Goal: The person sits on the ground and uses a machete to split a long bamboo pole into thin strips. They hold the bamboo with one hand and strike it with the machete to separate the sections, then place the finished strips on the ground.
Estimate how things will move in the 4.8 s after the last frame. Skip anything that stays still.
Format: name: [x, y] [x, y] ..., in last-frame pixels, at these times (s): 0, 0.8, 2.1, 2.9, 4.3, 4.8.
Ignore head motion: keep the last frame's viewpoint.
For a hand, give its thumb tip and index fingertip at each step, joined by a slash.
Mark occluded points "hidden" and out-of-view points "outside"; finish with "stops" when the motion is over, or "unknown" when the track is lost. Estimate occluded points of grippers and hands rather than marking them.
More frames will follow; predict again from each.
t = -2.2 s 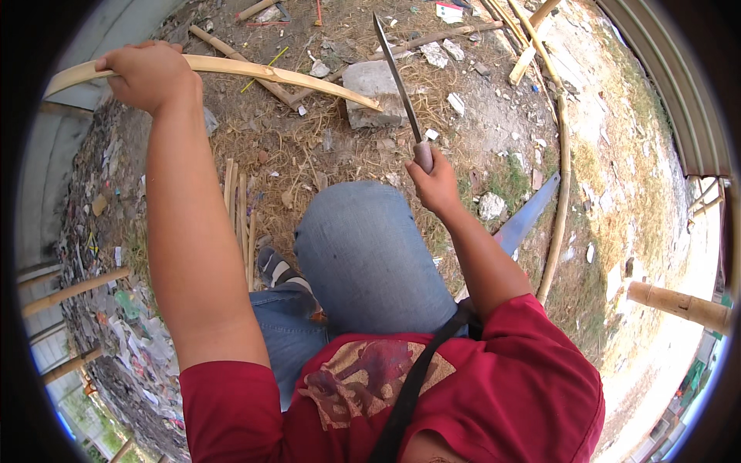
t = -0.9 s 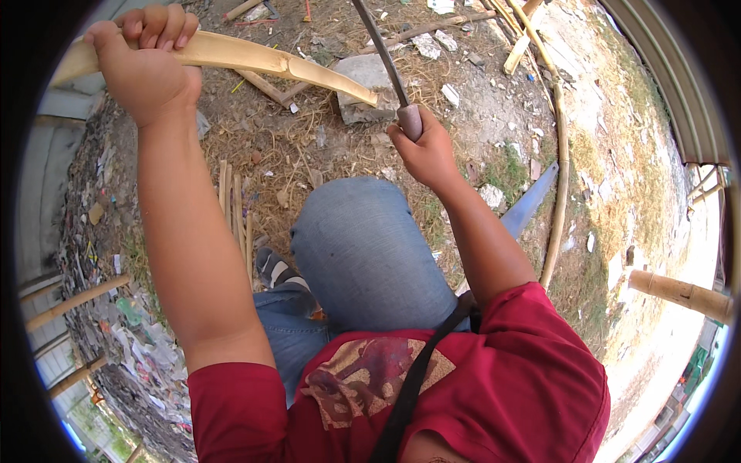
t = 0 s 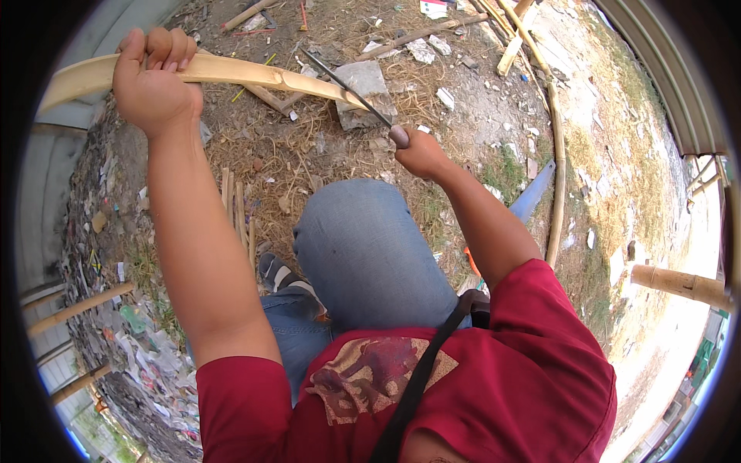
machete: [359, 101] [340, 91] [400, 130] [411, 138] [395, 124] [392, 122]
long split bamboo strip: [206, 68] [213, 64] [190, 92] [237, 49] [207, 88] [207, 91]
left hand: [137, 31]/[143, 62] [146, 22]/[148, 57] [97, 79]/[123, 91] [130, 18]/[140, 40] [123, 77]/[127, 96] [121, 86]/[123, 104]
right hand: [400, 146]/[400, 141] [390, 159]/[389, 148] [419, 176]/[435, 176] [430, 186]/[439, 189] [408, 161]/[413, 175] [407, 172]/[420, 174]

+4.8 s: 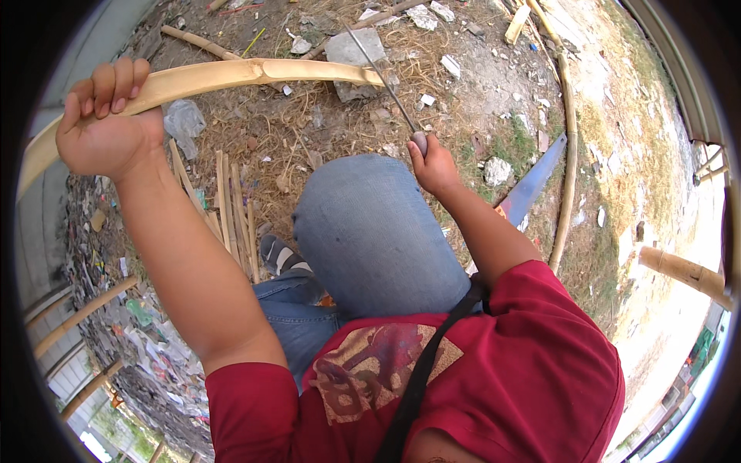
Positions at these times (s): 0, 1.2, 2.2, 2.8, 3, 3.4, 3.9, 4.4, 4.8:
machete: [391, 93] [385, 77] [382, 95] [373, 80] [364, 74] [335, 71] [355, 71] [362, 72] [276, 73]
long split bamboo strip: [176, 82] [166, 99] [169, 98] [174, 93] [171, 87] [175, 99] [176, 89] [179, 83] [170, 85]
left hand: [82, 100]/[88, 116] [90, 101]/[97, 122] [90, 105]/[93, 124] [87, 116]/[96, 112] [90, 103]/[96, 102] [87, 122]/[103, 114] [88, 112]/[103, 102] [92, 109]/[97, 105] [82, 106]/[90, 104]
right hand: [410, 146]/[424, 147] [411, 138]/[415, 133] [407, 157]/[413, 147] [399, 141]/[404, 131] [401, 136]/[402, 125] [390, 133]/[388, 123] [394, 136]/[394, 126] [388, 138]/[389, 127] [365, 135]/[365, 120]

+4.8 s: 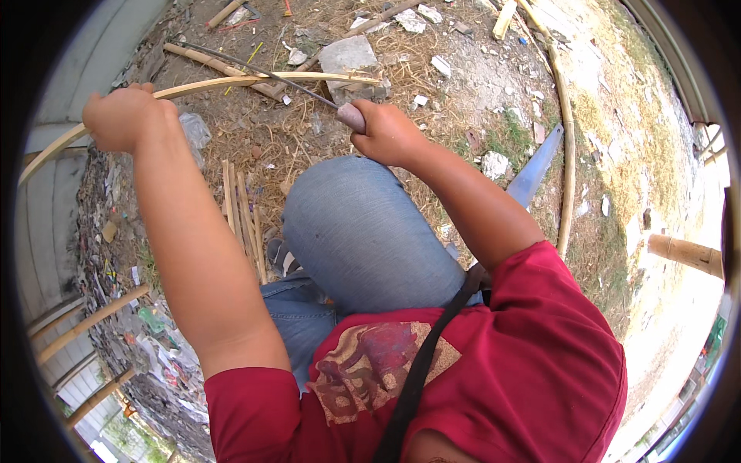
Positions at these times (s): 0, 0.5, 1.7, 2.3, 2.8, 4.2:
machete: [278, 78] [319, 76] [388, 100] [372, 95] [364, 95] [384, 84]
right hand: [363, 133]/[363, 119] [373, 135]/[373, 120] [400, 152]/[420, 147] [410, 157]/[420, 148] [404, 159]/[409, 149] [417, 138]/[421, 129]

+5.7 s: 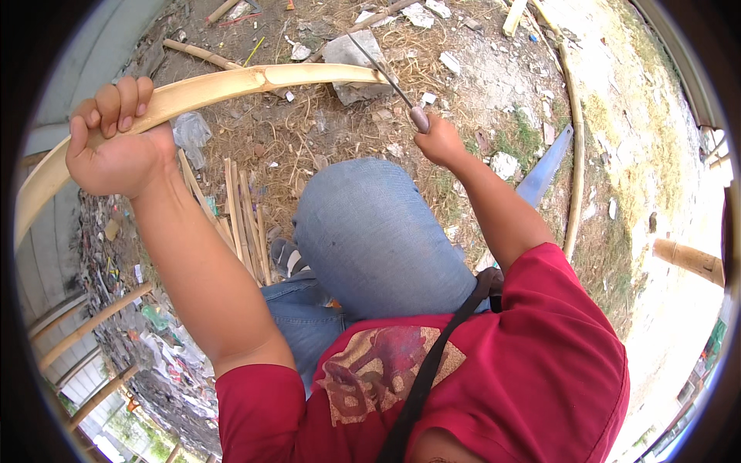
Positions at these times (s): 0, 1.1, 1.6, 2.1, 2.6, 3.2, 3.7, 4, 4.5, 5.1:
machete: [389, 80] outside [169, 84] [184, 78] [180, 86] [181, 88] [173, 88] [165, 114] [174, 184] [221, 201]
long split bamboo strip: [179, 97] [78, 278] [89, 279] [104, 247] [101, 245] [100, 242] [109, 253] [120, 281] [126, 251] [127, 259]
left hand: [82, 119]/[93, 127] [67, 274]/[75, 262] [102, 273]/[109, 266] [104, 242]/[110, 239] [102, 239]/[106, 227] [101, 245]/[118, 223] [91, 259]/[103, 227] [83, 305]/[93, 265] [80, 284]/[99, 246] [83, 288]/[102, 259]
right hand: [417, 136]/[419, 125] [225, 72]/[233, 59] [210, 131]/[216, 123] [221, 124]/[229, 115] [220, 130]/[228, 124] [220, 130]/[229, 125] [214, 131]/[224, 125] [199, 154]/[209, 143] [206, 217]/[213, 207] [254, 227]/[259, 215]

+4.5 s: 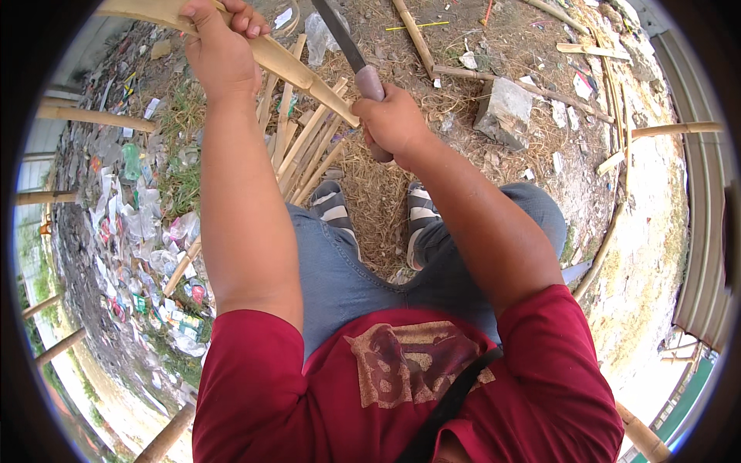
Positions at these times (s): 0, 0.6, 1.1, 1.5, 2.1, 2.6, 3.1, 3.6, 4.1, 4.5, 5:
machete: [351, 52] [341, 108] [341, 119] [349, 116] [306, 82] outside hidden outside outside outside [359, 13]
long split bamboo strip: [257, 46] [234, 58] [221, 69] [224, 64] [210, 55] [212, 24] outside [402, 44] [255, 59] [265, 76] [291, 68]
left hand: [166, 12]/[227, 11] [152, 30]/[206, 28] [144, 50]/[192, 42] [144, 48]/[191, 42] [159, 37]/[211, 34] [198, 10]/[253, 17] [458, 0]/[447, 27] [390, 72]/[367, 39] [266, 64]/[248, 61] [276, 84]/[263, 82] [303, 78]/[290, 72]
right hand: [352, 108]/[359, 107] [354, 156]/[360, 150] [351, 159]/[357, 153] [354, 149]/[361, 146] [347, 136]/[357, 130] [397, 45]/[408, 43] outside outside [437, 30]/[455, 20] [441, 47]/[453, 39] [432, 60]/[436, 49]

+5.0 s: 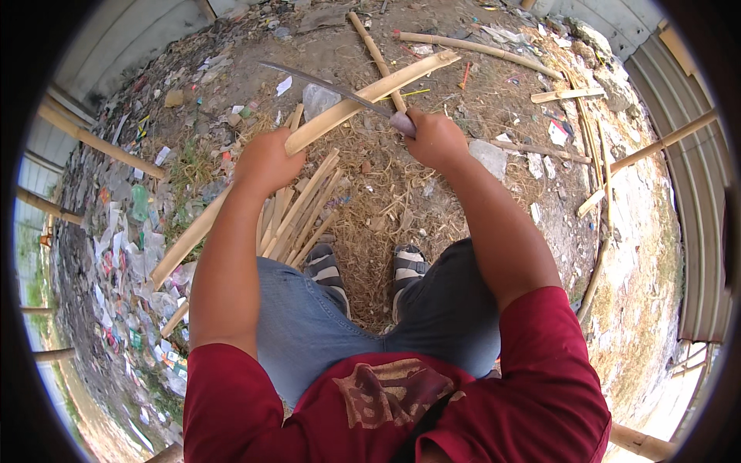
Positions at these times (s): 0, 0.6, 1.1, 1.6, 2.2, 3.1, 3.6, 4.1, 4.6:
machete: [347, 94] [341, 104] [411, 79] [420, 78] [378, 87] [329, 109] [306, 123] [321, 119] [319, 134]
long split bamboo strip: [292, 144] [294, 150] [284, 154] [279, 157] [279, 155] [288, 152] [282, 155] stops
left hand: [301, 153]/[290, 147] [303, 161]/[295, 154] [296, 163]/[285, 160] [290, 167]/[279, 161] [291, 167]/[282, 162] [299, 163]/[289, 161] [297, 161]/[288, 156] [294, 168]/[285, 166] [293, 167]/[282, 163]
right hand: [409, 135]/[412, 124] [410, 142]/[413, 133] [436, 131]/[443, 124] [435, 132]/[445, 127] [411, 140]/[421, 130] [396, 150]/[395, 142] [402, 139]/[402, 130] [414, 139]/[414, 130] [410, 145]/[406, 132]

